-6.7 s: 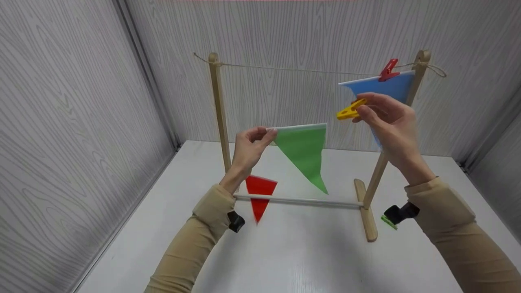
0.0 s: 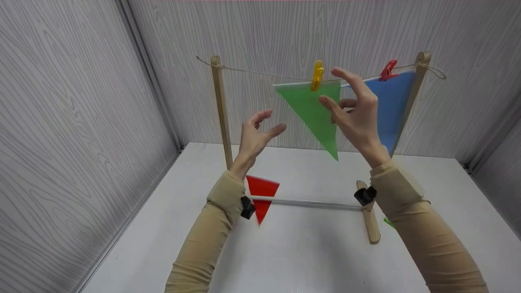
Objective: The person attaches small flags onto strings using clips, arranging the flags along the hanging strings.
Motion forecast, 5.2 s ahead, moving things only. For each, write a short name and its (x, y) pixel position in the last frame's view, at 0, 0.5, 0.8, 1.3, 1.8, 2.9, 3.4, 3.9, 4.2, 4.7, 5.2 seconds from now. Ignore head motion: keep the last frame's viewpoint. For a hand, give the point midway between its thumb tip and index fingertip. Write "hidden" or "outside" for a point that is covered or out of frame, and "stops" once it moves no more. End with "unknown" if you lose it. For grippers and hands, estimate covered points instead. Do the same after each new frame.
red triangular flag: (262, 194) (262, 194) (262, 194) (262, 194) (263, 193) (266, 201) (269, 205) (269, 206) (270, 208) (271, 215) (273, 222)
left hand: (275, 116) (273, 153) (271, 174) (265, 196) (264, 203) (264, 207) (267, 208) (268, 210) (267, 208) (268, 209) (271, 210)
right hand: (323, 82) (327, 134) (316, 168) (303, 198) (301, 201) (300, 207) stops

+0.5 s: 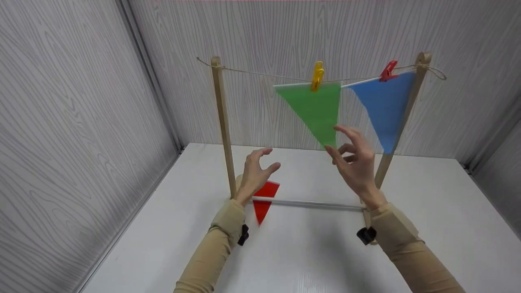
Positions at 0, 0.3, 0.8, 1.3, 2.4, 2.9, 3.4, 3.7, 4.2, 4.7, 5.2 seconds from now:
red triangular flag: (264, 195) (264, 195) (264, 195) (263, 193) (266, 202) (269, 205) (270, 206) (271, 209) (272, 215) (273, 223) (278, 228)
left hand: (273, 153) (271, 174) (265, 197) (264, 204) (264, 207) (267, 209) (268, 210) (267, 209) (268, 210) (272, 211) (279, 214)
right hand: (327, 135) (316, 169) (303, 199) (301, 201) (300, 208) stops

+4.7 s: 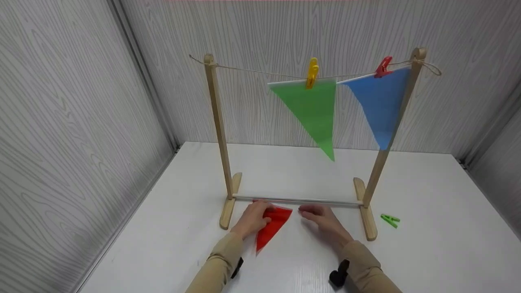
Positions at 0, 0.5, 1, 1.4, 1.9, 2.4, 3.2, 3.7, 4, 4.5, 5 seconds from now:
red triangular flag: (270, 221) (275, 227) (278, 228) (278, 228) (279, 226) (289, 225) (300, 222) (301, 220) (301, 217) (297, 212) (296, 210)
left hand: (269, 209) (276, 212) (279, 214) (279, 214) (280, 212) (278, 202) (276, 199) (277, 196) (278, 198) (275, 195) (273, 195)
right hand: (297, 207) (295, 207) (293, 209) (294, 208) (296, 208) (297, 202) (302, 194) (306, 191) (311, 191) (339, 193) (384, 196)

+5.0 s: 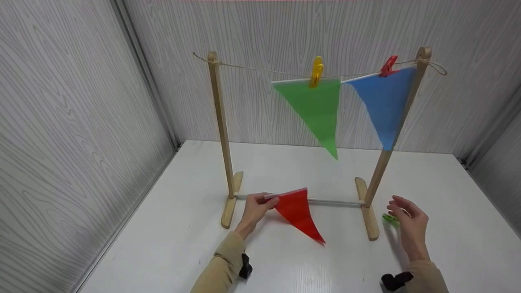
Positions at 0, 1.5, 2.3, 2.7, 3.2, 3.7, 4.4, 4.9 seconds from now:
red triangular flag: (297, 209) (297, 209) (296, 210) (294, 208) (289, 203) (284, 195) (273, 176) (261, 159)
green clothespin: (392, 220) (393, 220) (393, 212) (394, 204) (395, 197) (392, 188) (372, 175) (353, 152)
left hand: (275, 194) (275, 195) (274, 195) (272, 193) (270, 189) (267, 181) (253, 162) (239, 144)
right hand: (386, 196) (392, 216) (394, 211) (393, 202) (396, 192) (394, 185) (377, 171) (358, 148)

